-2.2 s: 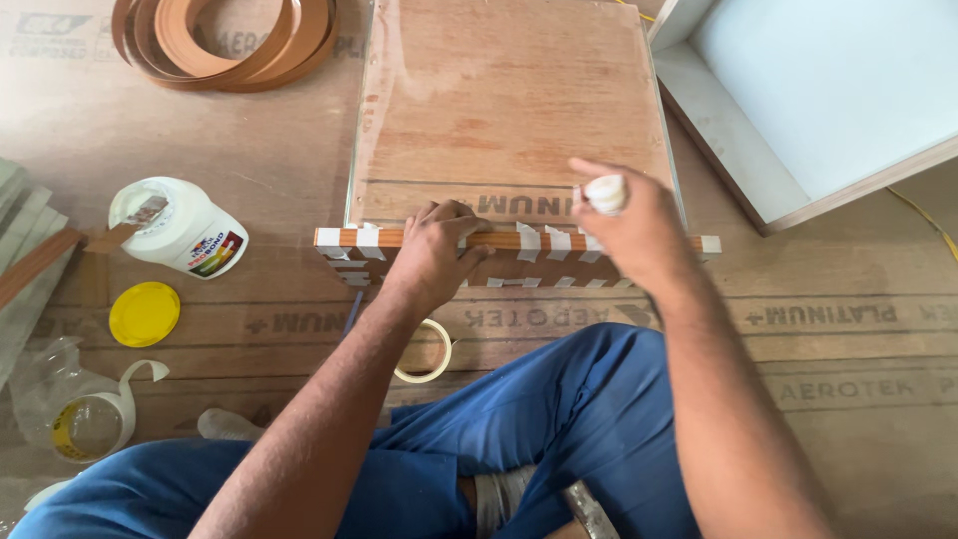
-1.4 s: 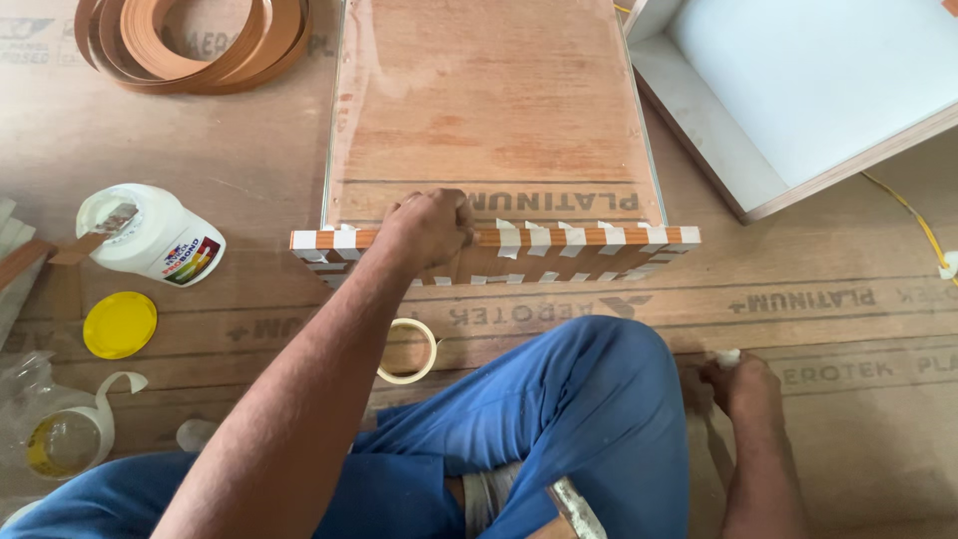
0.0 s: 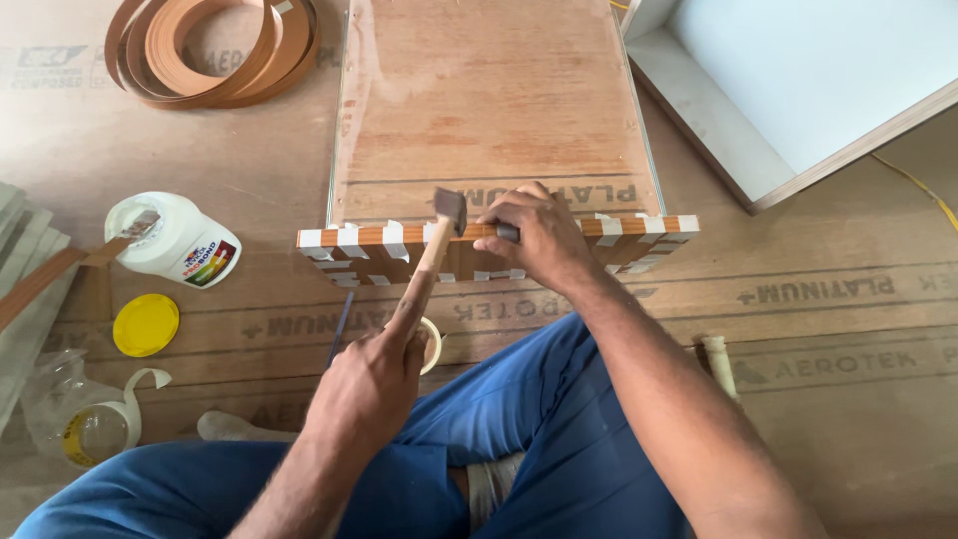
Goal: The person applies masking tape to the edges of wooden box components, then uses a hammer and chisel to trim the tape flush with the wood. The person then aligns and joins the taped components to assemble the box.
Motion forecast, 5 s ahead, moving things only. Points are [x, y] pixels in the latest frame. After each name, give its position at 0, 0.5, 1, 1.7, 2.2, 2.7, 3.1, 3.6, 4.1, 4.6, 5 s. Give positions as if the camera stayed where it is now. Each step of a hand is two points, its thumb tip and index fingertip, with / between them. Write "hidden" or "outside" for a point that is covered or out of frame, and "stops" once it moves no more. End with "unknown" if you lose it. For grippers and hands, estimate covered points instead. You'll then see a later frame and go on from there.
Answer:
hammer with wooden handle: [424, 277] [445, 269] [459, 263] outside [411, 472] stops
cream masking tape roll: [424, 346] [424, 346] [424, 346] [424, 346] [403, 334] [455, 296] [460, 273] [463, 272] [470, 271] [474, 275] [483, 310]
left hand: [420, 337]/[417, 262] [430, 332]/[432, 255] [444, 326]/[443, 248] outside/[379, 500] [431, 356]/[422, 332] [470, 290]/[479, 306] [461, 264]/[482, 277] [465, 259]/[485, 282] [470, 252]/[489, 282] [469, 254]/[489, 278] [471, 264]/[490, 287]
right hand: [473, 254]/[487, 227] [483, 270]/[494, 169] [503, 265]/[516, 165] [475, 272]/[465, 236] [517, 263]/[522, 250] [470, 244]/[475, 245] [458, 223]/[466, 219] [459, 219]/[467, 214] [466, 227]/[480, 196] [454, 256]/[465, 222] [451, 255]/[461, 217]

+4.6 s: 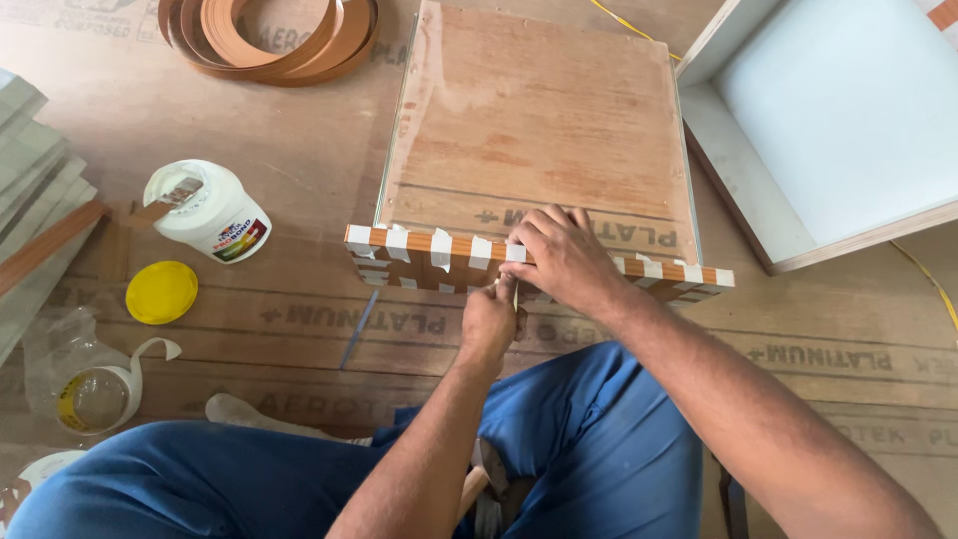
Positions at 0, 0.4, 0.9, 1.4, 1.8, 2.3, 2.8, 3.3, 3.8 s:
cream masking tape roll: [509, 295] [509, 331] [504, 331] [503, 325] [535, 308] [519, 298] [520, 297] [516, 299] [435, 373]
left hand: [510, 274]/[524, 301] [505, 283]/[520, 309] [503, 322]/[514, 347] [515, 326]/[517, 342] [550, 312]/[557, 325] [528, 286]/[541, 311] [520, 290]/[532, 313] [512, 285]/[528, 306] [470, 386]/[449, 374]
right hand: [501, 275]/[517, 242] [497, 273]/[513, 237] [505, 280]/[525, 249] [508, 285]/[521, 249] [539, 283]/[547, 279] [523, 248]/[526, 237] [527, 270]/[532, 245] [510, 286]/[526, 242] [510, 280]/[526, 246]

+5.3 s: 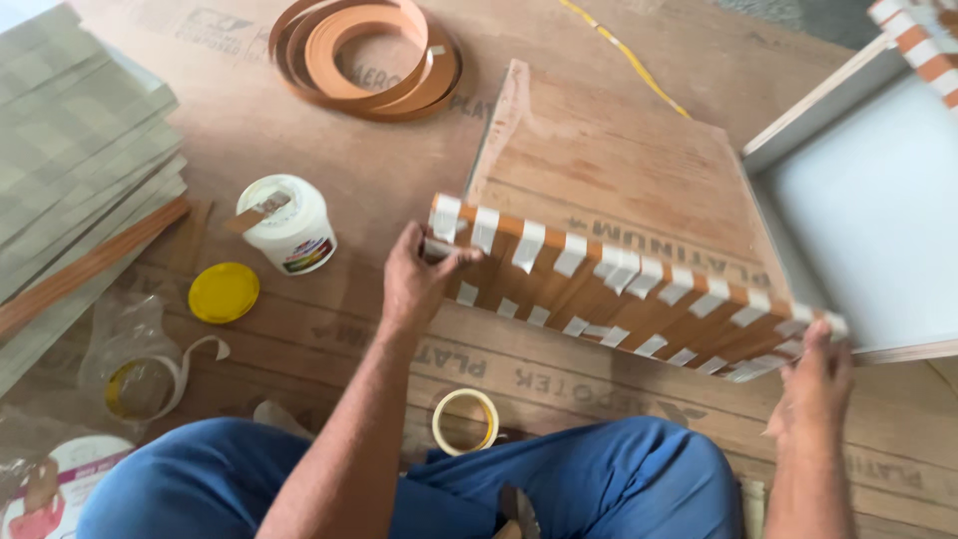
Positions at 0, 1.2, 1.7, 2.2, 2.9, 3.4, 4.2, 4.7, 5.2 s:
wooden drawer with taped front: [621, 232] [697, 173] [702, 174] [681, 148] [662, 151] [729, 160] [752, 155] [750, 149] [739, 111]
left hand: [477, 253]/[445, 241] [535, 107]/[477, 90] [522, 108]/[470, 102] [507, 70]/[475, 95] [520, 65]/[494, 33] [476, 152]/[467, 105] [468, 178]/[468, 171] [467, 182]/[465, 171] [509, 132]/[503, 142]
right hand: [819, 327]/[826, 323] [868, 204]/[957, 192] [917, 214]/outside [854, 293]/[878, 282] [872, 262]/outside [852, 206]/outside [854, 214]/outside [852, 212]/outside [861, 165]/outside

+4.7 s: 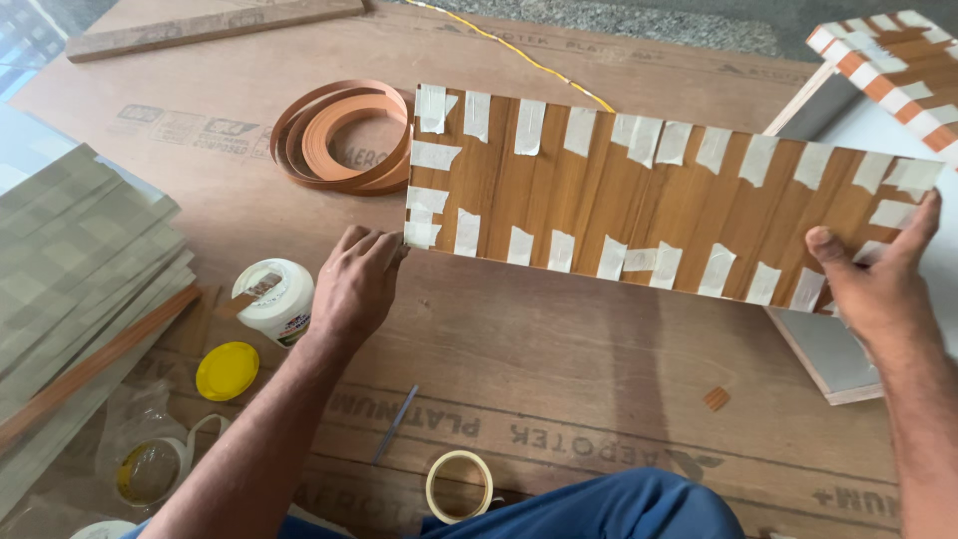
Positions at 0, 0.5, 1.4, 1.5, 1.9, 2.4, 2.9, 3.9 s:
wooden drawer with taped front: [659, 198] [645, 161] [624, 121] [619, 129] [664, 129] [756, 163] stops
wooden drawer with taped front: [891, 127] [891, 127] [891, 127] [891, 127] [891, 127] [891, 127] [934, 194] outside
left hand: [402, 256]/[400, 246] [438, 205]/[445, 210] [610, 117]/[554, 114] [628, 106]/[581, 89] [636, 77]/[625, 71] [925, 285]/[914, 257] outside/[915, 216] outside
right hand: [809, 238]/[942, 205] [808, 191]/[928, 154] [791, 166]/[865, 127] [786, 174]/[813, 128] [811, 168]/[797, 138] outside outside outside

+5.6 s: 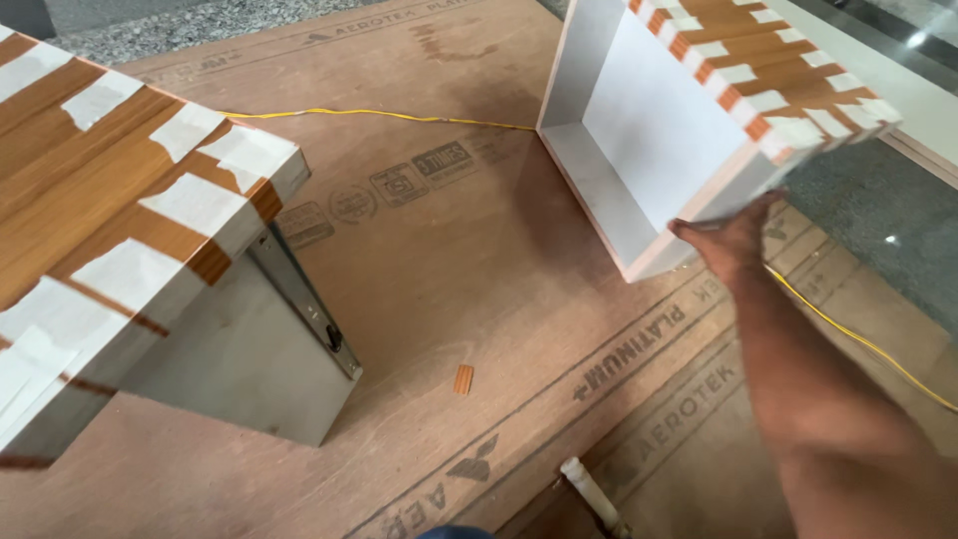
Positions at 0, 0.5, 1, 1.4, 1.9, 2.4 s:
wooden drawer with taped front: [150, 262] [150, 262] [150, 262] [11, 299] [96, 252] [492, 128]
wooden drawer with taped front: [696, 120] [715, 118] [700, 105] [732, 152] stops
right hand: [673, 226]/[788, 185] [718, 219]/[826, 191] [750, 218]/[836, 204] [374, 229]/[335, 163] [415, 196]/[397, 162] [805, 106]/[760, 90]

